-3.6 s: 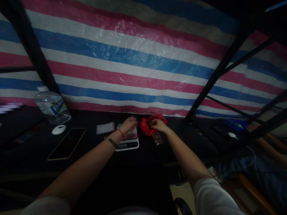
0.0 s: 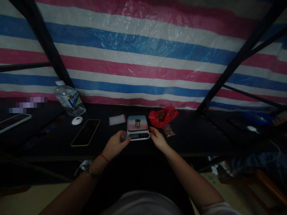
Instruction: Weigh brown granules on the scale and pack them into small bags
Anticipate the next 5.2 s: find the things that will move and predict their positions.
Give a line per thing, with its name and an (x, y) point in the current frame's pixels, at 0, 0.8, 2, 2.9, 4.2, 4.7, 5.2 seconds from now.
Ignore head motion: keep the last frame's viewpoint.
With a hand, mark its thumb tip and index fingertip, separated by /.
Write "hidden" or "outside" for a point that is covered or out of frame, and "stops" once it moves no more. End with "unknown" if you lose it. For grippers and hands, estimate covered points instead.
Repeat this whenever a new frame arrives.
small clear zip bag: (124, 137) (122, 136) (112, 131) (112, 131) (131, 150) (130, 146) (130, 146)
left hand: (130, 138)/(127, 136) (128, 137)/(124, 136) (118, 131)/(117, 130) (119, 131)/(117, 131) (136, 158)/(138, 139) (125, 147)/(128, 136) (131, 156)/(135, 137)
right hand: (150, 134)/(148, 128) (162, 117)/(158, 115) (161, 114)/(159, 113) (136, 122)/(134, 119) (133, 153)/(131, 153) (136, 147)/(133, 146) (130, 150)/(130, 143)

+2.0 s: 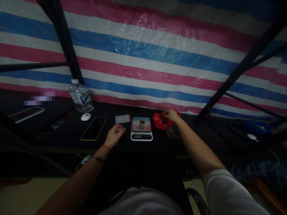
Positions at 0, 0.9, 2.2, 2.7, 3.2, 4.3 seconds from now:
small clear zip bag: (119, 128) (119, 128) (137, 146) (136, 143) (136, 143) (132, 134)
left hand: (125, 129)/(123, 128) (125, 129)/(124, 129) (141, 155)/(143, 137) (131, 144)/(134, 134) (137, 152)/(141, 135) (136, 139)/(133, 130)
right hand: (164, 116)/(163, 115) (142, 122)/(139, 119) (138, 150)/(136, 150) (141, 145)/(138, 143) (136, 147)/(135, 140) (139, 133)/(137, 124)

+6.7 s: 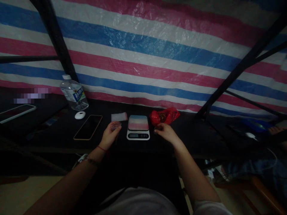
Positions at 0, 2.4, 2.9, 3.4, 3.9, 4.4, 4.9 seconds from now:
small clear measuring cup: (157, 128) (139, 123) stops
small clear zip bag: (116, 126) (116, 127) (116, 127) (116, 127) (111, 130) stops
left hand: (121, 126)/(119, 123) (122, 128)/(120, 125) (122, 127)/(120, 125) (122, 127)/(120, 125) (108, 121)/(117, 121) (112, 123)/(118, 123) (111, 123)/(117, 123)
right hand: (156, 130)/(157, 127) (157, 121)/(155, 117) (160, 119)/(157, 118) unknown

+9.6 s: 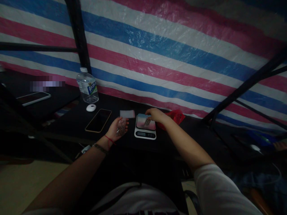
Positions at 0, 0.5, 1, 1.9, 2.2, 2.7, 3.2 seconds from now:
right hand: (149, 119)/(145, 115) (148, 116)/(147, 115) (149, 154)/(148, 150) (149, 120)/(148, 119) (160, 112)/(159, 112) (164, 125)/(161, 120) (166, 125)/(163, 123)

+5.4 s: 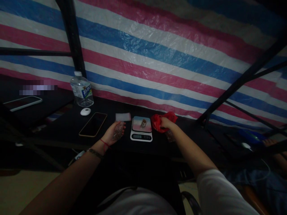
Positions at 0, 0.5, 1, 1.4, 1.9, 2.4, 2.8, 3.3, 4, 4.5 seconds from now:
right hand: (159, 127)/(158, 123) (163, 119)/(161, 118) (145, 121)/(143, 119) (145, 122)/(142, 119) (145, 119)/(143, 118) (144, 120)/(144, 112) (143, 124)/(142, 121) (143, 124)/(144, 115) (153, 118)/(153, 117) (159, 127)/(157, 125)

